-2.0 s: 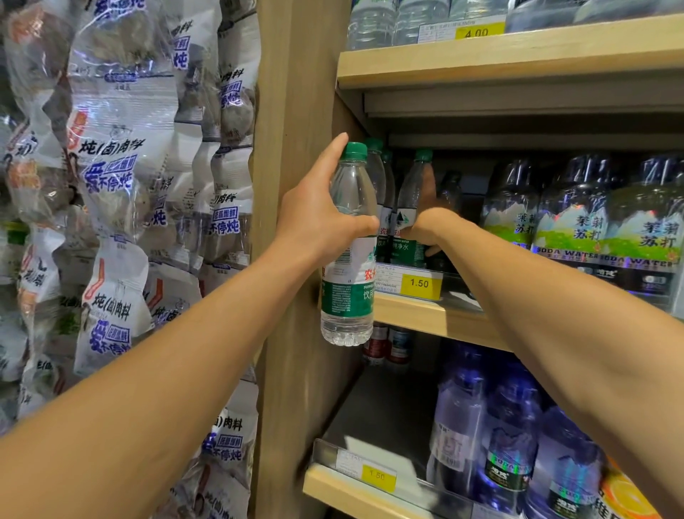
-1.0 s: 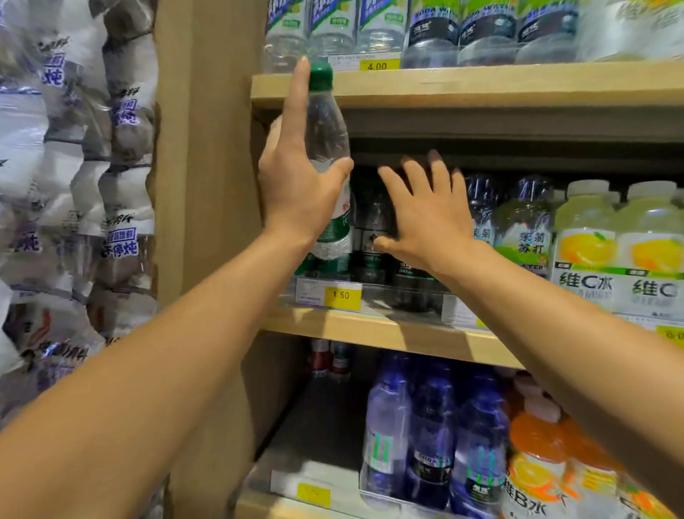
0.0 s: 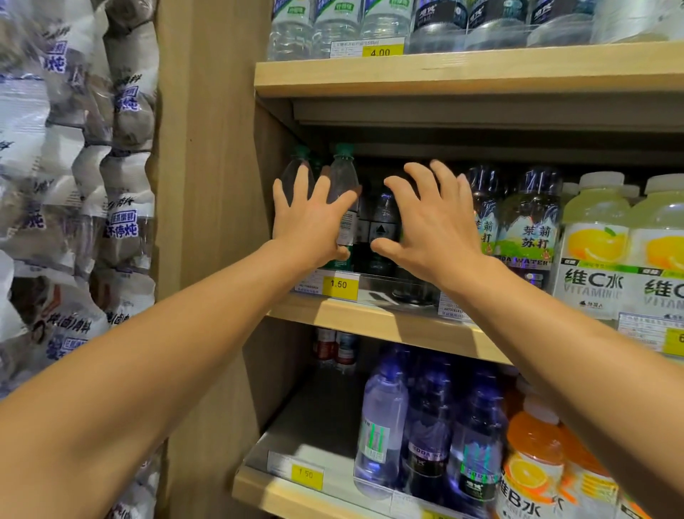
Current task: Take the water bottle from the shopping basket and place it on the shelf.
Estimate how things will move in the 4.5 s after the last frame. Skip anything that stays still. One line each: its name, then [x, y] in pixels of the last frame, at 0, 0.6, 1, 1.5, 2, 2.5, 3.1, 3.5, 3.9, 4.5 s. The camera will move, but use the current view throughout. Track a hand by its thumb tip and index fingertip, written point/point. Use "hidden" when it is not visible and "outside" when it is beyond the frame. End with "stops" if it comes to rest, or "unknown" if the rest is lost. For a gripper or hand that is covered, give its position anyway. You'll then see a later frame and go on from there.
green-capped water bottle: [341, 209] [339, 209] [331, 224] stops
left hand: [351, 250]/[353, 186] [347, 249]/[337, 204] [347, 324]/[327, 268] outside unknown
right hand: [374, 238]/[392, 175] [370, 263]/[387, 200] [386, 375]/[406, 303] outside unknown

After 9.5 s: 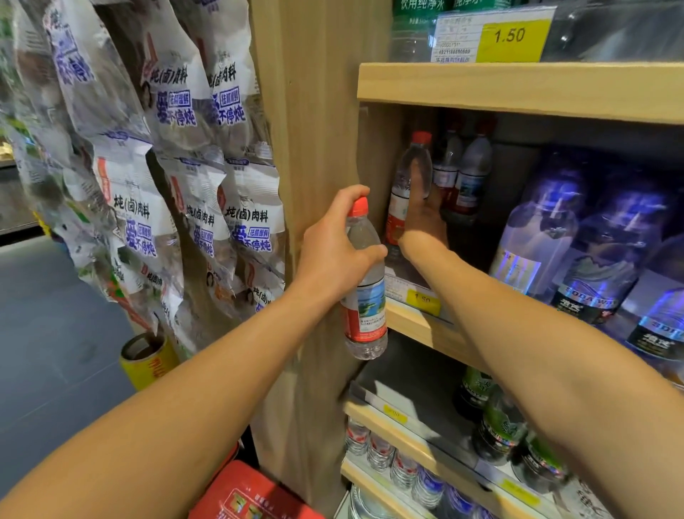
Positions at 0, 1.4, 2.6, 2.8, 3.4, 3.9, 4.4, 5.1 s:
red-capped water bottle: [363, 280] [411, 209] [407, 206] [407, 206] [409, 194] [404, 204] stops
red-capped water bottle: [408, 193] hidden [431, 178] [431, 178] [431, 178] [431, 178] hidden hidden
left hand: [386, 250]/[369, 193] [436, 195]/[427, 126] [415, 237]/[405, 207] [401, 252]/[414, 213] [388, 245]/[431, 181] [423, 262]/[414, 217] outside/[426, 472] outside
right hand: [405, 227]/[416, 164] [500, 269]/[518, 184] [476, 260]/[488, 181] [485, 257]/[497, 179] [487, 252]/[495, 181] [481, 295]/[500, 221] outside outside

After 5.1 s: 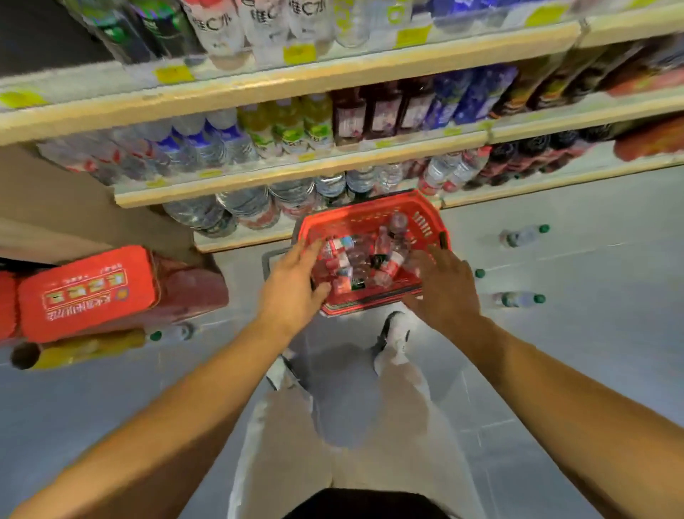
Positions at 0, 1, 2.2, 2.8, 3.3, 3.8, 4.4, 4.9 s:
red-capped water bottle: [340, 268] [353, 254] [342, 246] [194, 329] outside hidden hidden hidden
red-capped water bottle: [391, 264] [394, 257] [395, 254] [315, 296] outside hidden hidden hidden
left hand: [329, 281]/[319, 236] [354, 263]/[357, 240] [353, 253]/[342, 214] [234, 340]/[132, 259] unknown
right hand: [402, 294]/[412, 251] [385, 255]/[407, 243] [379, 254]/[411, 226] [297, 336]/[316, 245] unknown

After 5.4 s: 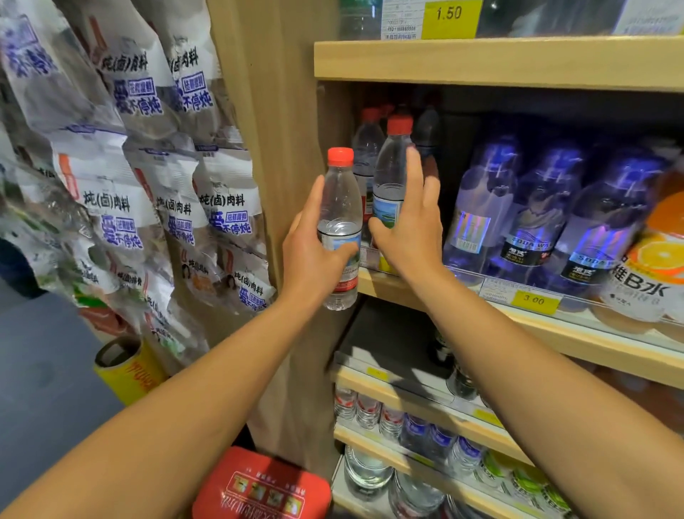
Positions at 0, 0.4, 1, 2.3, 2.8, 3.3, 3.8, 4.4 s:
red-capped water bottle: [340, 229] [338, 229] [337, 229] [412, 177] [407, 186] [411, 180] [410, 176] [408, 207]
red-capped water bottle: [393, 190] [408, 182] [413, 164] hidden hidden hidden hidden hidden
left hand: [352, 245]/[317, 180] [352, 245]/[320, 178] [352, 244]/[320, 177] [424, 203]/[399, 139] [416, 219]/[397, 169] [405, 217]/[398, 179] [408, 222]/[400, 175] [434, 452]/[418, 384]
right hand: [375, 220]/[413, 151] [406, 215]/[404, 148] [399, 195]/[405, 137] [478, 236]/[513, 157] [476, 226]/[505, 156] [465, 223]/[491, 150] [467, 242]/[493, 166] [461, 458]/[491, 387]

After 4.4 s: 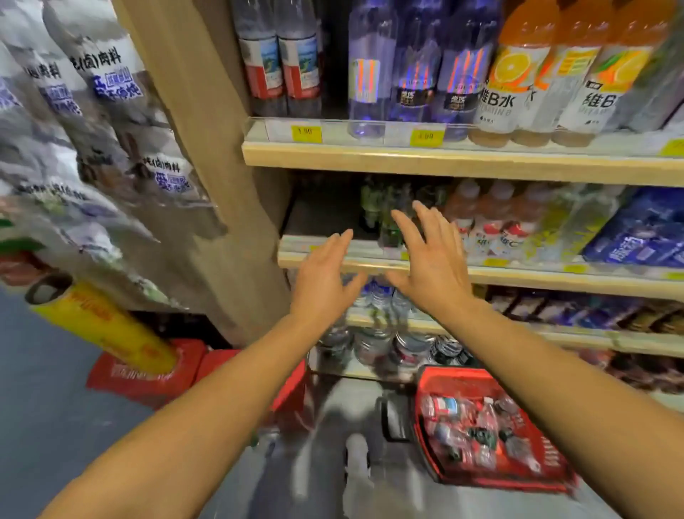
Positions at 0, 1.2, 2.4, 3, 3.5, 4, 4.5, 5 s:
red-capped water bottle: [449, 408] [449, 408] [454, 415] [473, 407] [527, 413] [567, 464] [377, 357] [244, 219]
red-capped water bottle: [451, 436] [451, 436] [455, 438] [496, 425] [593, 444] [673, 513] [501, 412] [348, 196]
left hand: [365, 274]/[346, 231] [517, 452]/[502, 416] [441, 427]/[453, 404] [472, 425]/[466, 391] [536, 455]/[513, 397] outside/[553, 447] [405, 426]/[352, 338] [266, 275]/[197, 196]
right hand: [384, 271]/[398, 211] [576, 474]/[577, 438] [478, 453]/[465, 429] [504, 428]/[510, 425] [596, 433]/[593, 412] [681, 455]/[663, 416] [512, 344]/[500, 309] [362, 127]/[355, 88]

